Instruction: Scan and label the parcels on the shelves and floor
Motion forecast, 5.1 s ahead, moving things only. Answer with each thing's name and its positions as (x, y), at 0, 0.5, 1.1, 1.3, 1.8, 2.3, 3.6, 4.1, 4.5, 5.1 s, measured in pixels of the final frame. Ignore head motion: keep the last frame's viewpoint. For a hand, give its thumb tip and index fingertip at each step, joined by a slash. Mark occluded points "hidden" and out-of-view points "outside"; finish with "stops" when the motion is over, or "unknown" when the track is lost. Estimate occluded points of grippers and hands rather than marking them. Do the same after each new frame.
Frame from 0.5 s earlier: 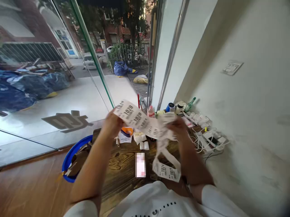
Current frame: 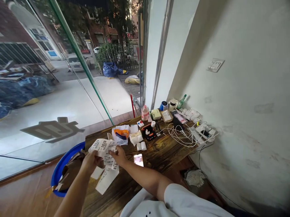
long strip of printed number labels: (106, 156) (119, 156) (111, 159) stops
white label roll: (153, 124) (153, 123) (155, 131) (159, 132) (158, 137) (159, 144) (156, 141) (155, 140) (154, 139) (153, 138)
left hand: (100, 151)/(99, 150) (125, 142)/(128, 137) (159, 121)/(156, 120) (163, 123)/(160, 119) (160, 129)/(161, 128) (161, 137)/(161, 136) (158, 135)/(158, 135) (156, 135)/(157, 134) (154, 135)/(154, 131) (153, 134)/(153, 132)
right hand: (107, 154)/(110, 153) (151, 121)/(152, 119) (162, 123)/(161, 119) (165, 122)/(163, 118) (163, 130)/(161, 125) (163, 137)/(161, 133) (160, 139)/(158, 133) (160, 138)/(158, 132) (158, 136)/(156, 130) (156, 136)/(155, 129)

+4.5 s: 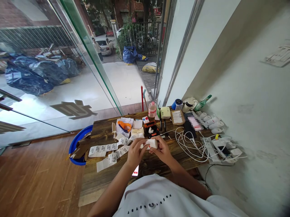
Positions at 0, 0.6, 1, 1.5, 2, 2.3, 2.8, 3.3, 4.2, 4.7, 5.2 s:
white label roll: (152, 143) (152, 142) (152, 141) (151, 139) (152, 139) (152, 139) (152, 140) (152, 139) (144, 147) (142, 141) (123, 147)
left hand: (147, 146)/(149, 142) (146, 144)/(148, 142) (146, 144)/(148, 143) (148, 144)/(149, 141) (149, 144)/(151, 141) (149, 144)/(151, 142) (150, 142)/(150, 140) (148, 143)/(150, 140) (136, 137)/(134, 140) (138, 142)/(137, 142) (120, 149)/(118, 149)
right hand: (151, 149)/(152, 140) (150, 147)/(152, 138) (150, 146)/(152, 138) (154, 140)/(153, 135) (154, 141)/(153, 136) (153, 141)/(153, 135) (154, 140)/(153, 136) (153, 141)/(153, 135) (147, 148)/(145, 142) (141, 141)/(141, 139) (123, 148)/(123, 146)

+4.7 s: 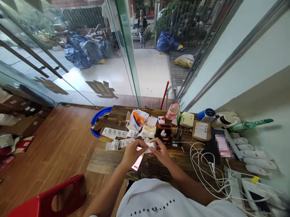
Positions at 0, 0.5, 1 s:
white label roll: (151, 147) (130, 144) (100, 145)
left hand: (147, 147)/(145, 146) (127, 146)/(125, 144) (79, 131)/(82, 131)
right hand: (151, 147)/(151, 143) (130, 145)/(131, 142) (100, 143)/(105, 141)

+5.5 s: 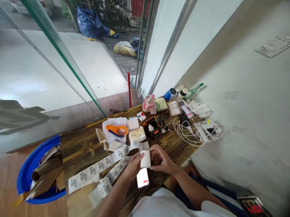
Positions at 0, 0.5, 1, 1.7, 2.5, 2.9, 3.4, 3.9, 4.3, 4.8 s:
white label roll: (145, 159) (176, 125) (166, 120) (155, 124) stops
left hand: (144, 153)/(148, 152) (159, 123)/(158, 123) (155, 125)/(154, 124) (154, 126)/(152, 123) (156, 123)/(156, 120) (156, 125)/(155, 122) (156, 126)/(155, 122) (157, 127)/(157, 124) (156, 128)/(155, 122) (155, 128)/(156, 124)
right hand: (152, 170)/(150, 151) (177, 127)/(174, 123) (166, 123)/(164, 118) (158, 127)/(155, 123) (162, 125)/(160, 126) stops

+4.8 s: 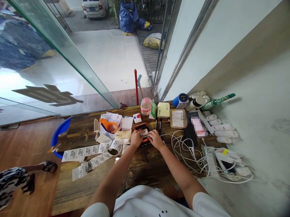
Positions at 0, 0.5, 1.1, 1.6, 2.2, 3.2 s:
smartphone with lit screen: (117, 160) (117, 160) (117, 160) (117, 160) (119, 169) outside
left hand: (142, 136)/(145, 132) (142, 139)/(144, 139) (143, 141)/(142, 140) (139, 145)/(143, 138) (123, 168)/(116, 163) outside
right hand: (148, 137)/(146, 137) (147, 137)/(145, 137) (147, 137)/(145, 137) (149, 139)/(147, 134) (158, 160)/(155, 159) unknown

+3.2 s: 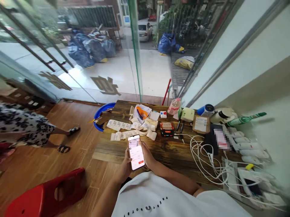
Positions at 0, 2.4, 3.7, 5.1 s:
smartphone with lit screen: (136, 152) hidden hidden outside

